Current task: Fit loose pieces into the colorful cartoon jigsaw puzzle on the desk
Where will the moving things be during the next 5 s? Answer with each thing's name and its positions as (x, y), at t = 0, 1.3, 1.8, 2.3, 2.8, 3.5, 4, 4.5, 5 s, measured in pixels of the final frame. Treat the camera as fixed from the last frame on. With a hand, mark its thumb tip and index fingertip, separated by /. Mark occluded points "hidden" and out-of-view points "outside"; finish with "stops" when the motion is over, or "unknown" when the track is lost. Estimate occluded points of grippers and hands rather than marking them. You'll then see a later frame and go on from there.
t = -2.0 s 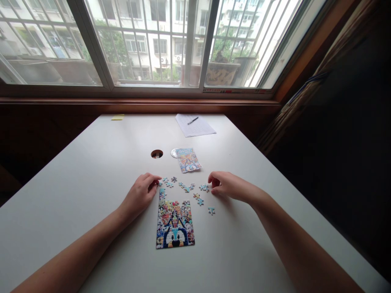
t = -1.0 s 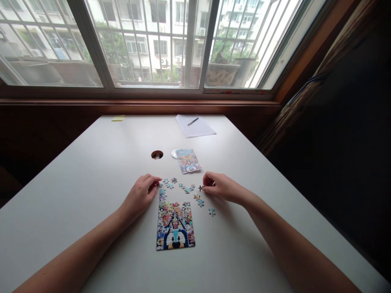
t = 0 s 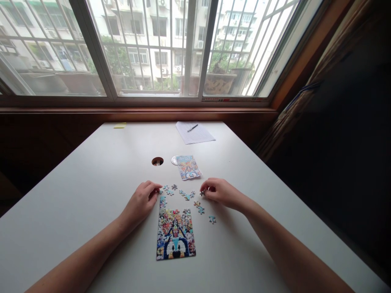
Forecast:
light blue jigsaw piece: (202, 194) (200, 192) (181, 204) (173, 202) (167, 193) stops
left hand: (157, 193)/(163, 190) (157, 193)/(164, 190) (172, 210)/(174, 206) (169, 203)/(170, 206) (164, 194)/(163, 199) stops
right hand: (209, 194)/(202, 194) (205, 191)/(199, 192) (187, 203)/(181, 204) (186, 199)/(182, 198) (201, 189)/(198, 189) (194, 198)/(192, 198) (193, 200)/(192, 200) (196, 195)/(193, 195) (195, 197)/(193, 197)

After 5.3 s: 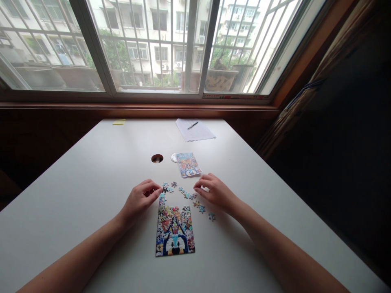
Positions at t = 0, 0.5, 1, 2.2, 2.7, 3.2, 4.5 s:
light blue jigsaw piece: (164, 190) (155, 184) stops
blue multicolored jigsaw piece: (212, 216) (212, 216) (212, 216) (212, 216) (212, 216) (210, 216) (200, 206)
left hand: (162, 190)/(161, 194) (152, 182)/(151, 187) stops
right hand: (196, 190)/(195, 191) (202, 183)/(200, 186) (206, 178)/(204, 180) (218, 221)/(214, 215) (226, 211)/(222, 208) (218, 220)/(214, 214) (205, 206)/(202, 206)

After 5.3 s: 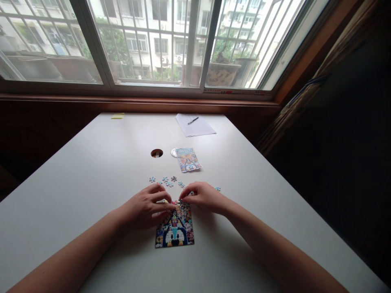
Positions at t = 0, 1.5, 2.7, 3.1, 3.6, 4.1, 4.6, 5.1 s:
blue multicolored jigsaw piece: (179, 202) (179, 202) (202, 195) (203, 197) (202, 195) stops
left hand: (167, 213)/(178, 210) (168, 217)/(183, 210) (153, 181)/(158, 185) (152, 179)/(157, 183) (152, 179)/(156, 183) (152, 178)/(157, 183) (152, 178)/(157, 183) (149, 175)/(154, 180)
right hand: (186, 200)/(180, 200) (183, 208)/(180, 201) (205, 191)/(203, 191) (207, 194)/(204, 193) (207, 192)/(204, 192) stops

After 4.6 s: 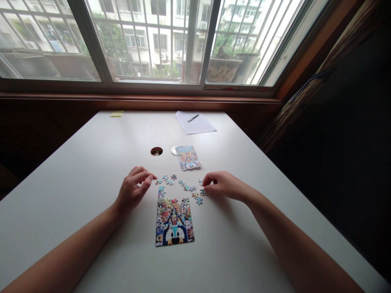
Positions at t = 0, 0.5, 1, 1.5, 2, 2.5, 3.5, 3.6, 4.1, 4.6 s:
blue multicolored jigsaw piece: (202, 192) (202, 191) (200, 188) (190, 181) (176, 177) (175, 187) stops
left hand: (151, 176)/(156, 181) (149, 173)/(153, 178) (146, 173)/(150, 172) (148, 180)/(153, 174) stops
right hand: (207, 189)/(205, 188) (206, 188)/(205, 188) (204, 186)/(203, 185) (194, 179)/(193, 178) (179, 175)/(179, 173) (178, 184)/(177, 182) (184, 182)/(179, 182) (184, 182)/(180, 182) (207, 173)/(205, 173) (220, 186)/(220, 184)

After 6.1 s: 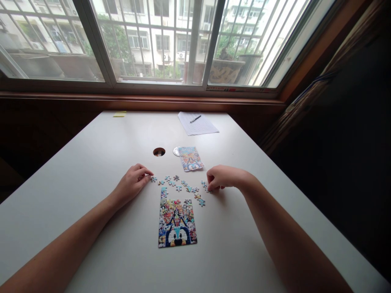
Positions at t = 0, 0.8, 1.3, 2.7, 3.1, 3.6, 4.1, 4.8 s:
dark multicolored jigsaw piece: (176, 177) (176, 177) (176, 177) (176, 178) (180, 179) (183, 184) (184, 196) (182, 198)
right hand: (211, 191)/(213, 189) (210, 192)/(213, 189) (210, 192)/(213, 189) (178, 181)/(176, 180) (181, 182)/(179, 179) (184, 182)/(182, 181) (188, 195)/(183, 194) (186, 198)/(179, 198)

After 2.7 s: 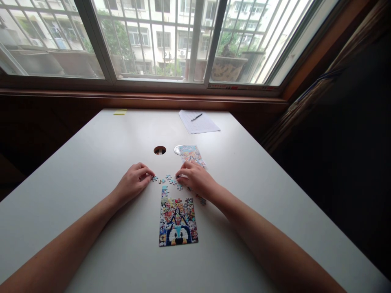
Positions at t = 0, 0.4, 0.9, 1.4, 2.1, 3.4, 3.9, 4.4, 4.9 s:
dark multicolored jigsaw piece: (177, 177) (181, 178) (184, 182) (185, 195) (183, 197) (184, 199) (185, 195) stops
right hand: (179, 179)/(177, 178) (182, 180)/(180, 178) (185, 181)/(183, 180) (189, 194)/(184, 193) (187, 196)/(180, 197) (188, 199)/(187, 199) (190, 196)/(189, 195) (190, 196)/(183, 196) (190, 196)/(188, 194)

